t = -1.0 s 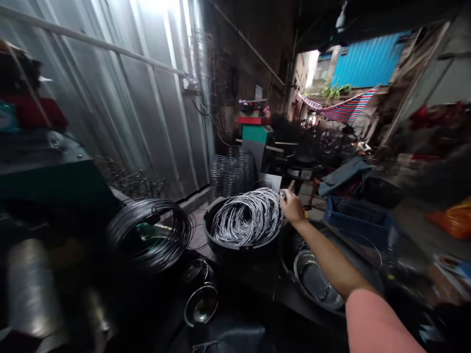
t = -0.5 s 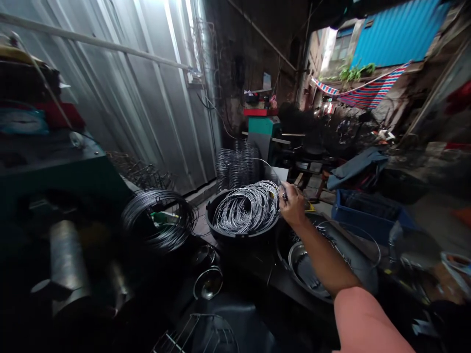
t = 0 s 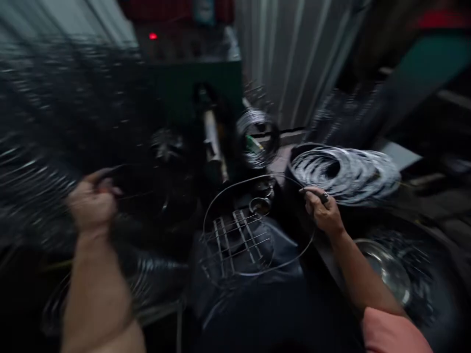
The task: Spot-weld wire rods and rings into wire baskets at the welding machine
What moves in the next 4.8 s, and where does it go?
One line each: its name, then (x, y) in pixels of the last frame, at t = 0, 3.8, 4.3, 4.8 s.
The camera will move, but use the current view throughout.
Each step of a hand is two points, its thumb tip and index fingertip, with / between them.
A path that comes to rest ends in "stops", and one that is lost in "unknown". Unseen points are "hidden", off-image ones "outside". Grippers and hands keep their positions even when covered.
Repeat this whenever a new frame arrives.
oval wire basket: (237, 245) (250, 235) (262, 240) (240, 259)
thin wire ring: (259, 225) hidden hidden (237, 253)
bunch of short wire rods: (322, 198) hidden (271, 225) hidden
right hand: (304, 194)/(297, 193) (262, 247)/(263, 235) (260, 222)/(261, 206) (275, 220)/(264, 217)

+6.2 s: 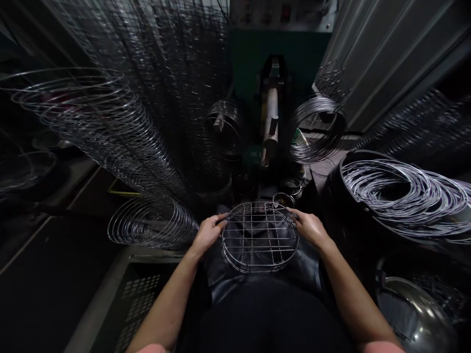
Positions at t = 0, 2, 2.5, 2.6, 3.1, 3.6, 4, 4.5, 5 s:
thin wire ring: hidden (376, 181) (367, 135) (379, 127) (259, 232) (259, 233) (258, 233) (258, 235) hidden
bunch of short wire rods: hidden hidden (415, 131) (444, 135) hidden hidden hidden hidden (314, 228)
right hand: (291, 216)/(287, 209) (363, 169)/(358, 165) (417, 121)/(407, 114) (449, 122)/(440, 109) (295, 214)/(292, 210) (292, 230)/(289, 220) (293, 230)/(287, 221) (294, 255)/(290, 224) (309, 225)/(304, 216)

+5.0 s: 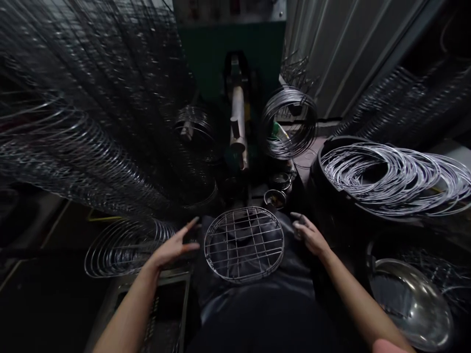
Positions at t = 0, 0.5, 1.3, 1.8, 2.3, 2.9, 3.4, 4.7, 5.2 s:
oval wire basket: (244, 244) (246, 244) (234, 219) (235, 204) (237, 198) (238, 191) (236, 187) (236, 181) (217, 182)
bunch of short wire rods: (300, 225) (296, 214) (288, 230) (254, 204) (251, 201) (247, 190) (246, 183) hidden hidden
left hand: (203, 243)/(202, 219) (255, 214)/(259, 209) (226, 227)/(226, 186) (240, 216)/(237, 185) (241, 209)/(236, 178) (239, 198)/(235, 169) (237, 190)/(235, 165) (238, 177)/(229, 150) (223, 192)/(209, 164)
right hand: (294, 222)/(289, 213) (294, 211)/(292, 210) (285, 229)/(284, 224) (250, 208)/(248, 210) (249, 206)/(246, 203) (246, 192)/(245, 192) (244, 187)/(241, 187) (276, 206)/(273, 203) unknown

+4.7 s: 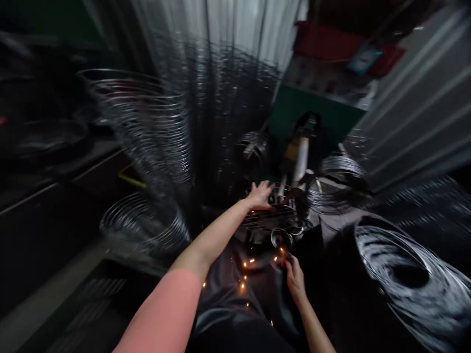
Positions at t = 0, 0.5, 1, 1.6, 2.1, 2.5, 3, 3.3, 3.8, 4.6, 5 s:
oval wire basket: (269, 216) (259, 206) (265, 216) (266, 234) (274, 232) (271, 228) (270, 226) (271, 219) (276, 212) (271, 219) (270, 234)
bunch of short wire rods: hidden hidden hidden (270, 237) (279, 238) (278, 234) (278, 226) (286, 225) (305, 270) (300, 265) (274, 235)
left hand: (272, 213)/(274, 185) (251, 218)/(249, 186) (252, 223)/(247, 200) (254, 245)/(266, 216) (261, 239)/(273, 212) (261, 234)/(274, 208) (266, 225)/(273, 201) (269, 219)/(274, 196) (270, 210)/(272, 187) (256, 224)/(249, 197) (255, 242)/(262, 212)

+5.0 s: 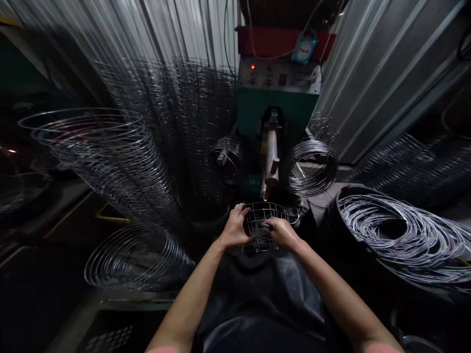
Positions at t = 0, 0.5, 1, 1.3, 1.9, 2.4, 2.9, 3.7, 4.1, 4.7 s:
oval wire basket: (262, 227) (264, 224) (264, 220) (262, 213) (263, 202) (255, 199) (259, 229) (262, 223) (260, 220) (261, 212)
bunch of short wire rods: (266, 227) (270, 229) (269, 221) (269, 210) (305, 249) (294, 261) (271, 232) (268, 227) (267, 221) (268, 211)
left hand: (251, 239)/(250, 210) (255, 233)/(254, 205) (258, 225)/(256, 199) (257, 217)/(256, 194) (257, 207)/(252, 184) (249, 214)/(232, 193) (251, 242)/(252, 211) (253, 231)/(253, 204) (257, 224)/(257, 199) (258, 215)/(255, 193)
right hand: (266, 229)/(262, 229) (268, 233)/(263, 229) (266, 223)/(263, 221) (267, 213)/(264, 208) (303, 246)/(296, 244) (292, 264)/(290, 255) (267, 234)/(264, 236) (272, 234)/(260, 228) (270, 225)/(262, 220) (268, 214)/(262, 210)

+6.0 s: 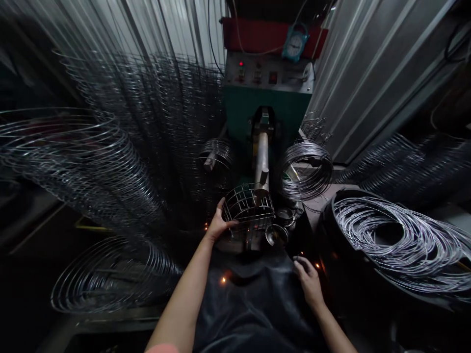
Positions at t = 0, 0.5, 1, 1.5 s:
oval wire basket: (248, 211) (250, 243) (250, 238) (249, 229)
bunch of short wire rods: (302, 265) (270, 259) (262, 243) (257, 231)
left hand: (240, 224)/(225, 198) (242, 254)/(239, 222) (249, 248)/(248, 217) (248, 236)/(247, 208)
right hand: (294, 263)/(294, 261) (265, 263)/(257, 264) (259, 252)/(253, 240) (258, 235)/(253, 233)

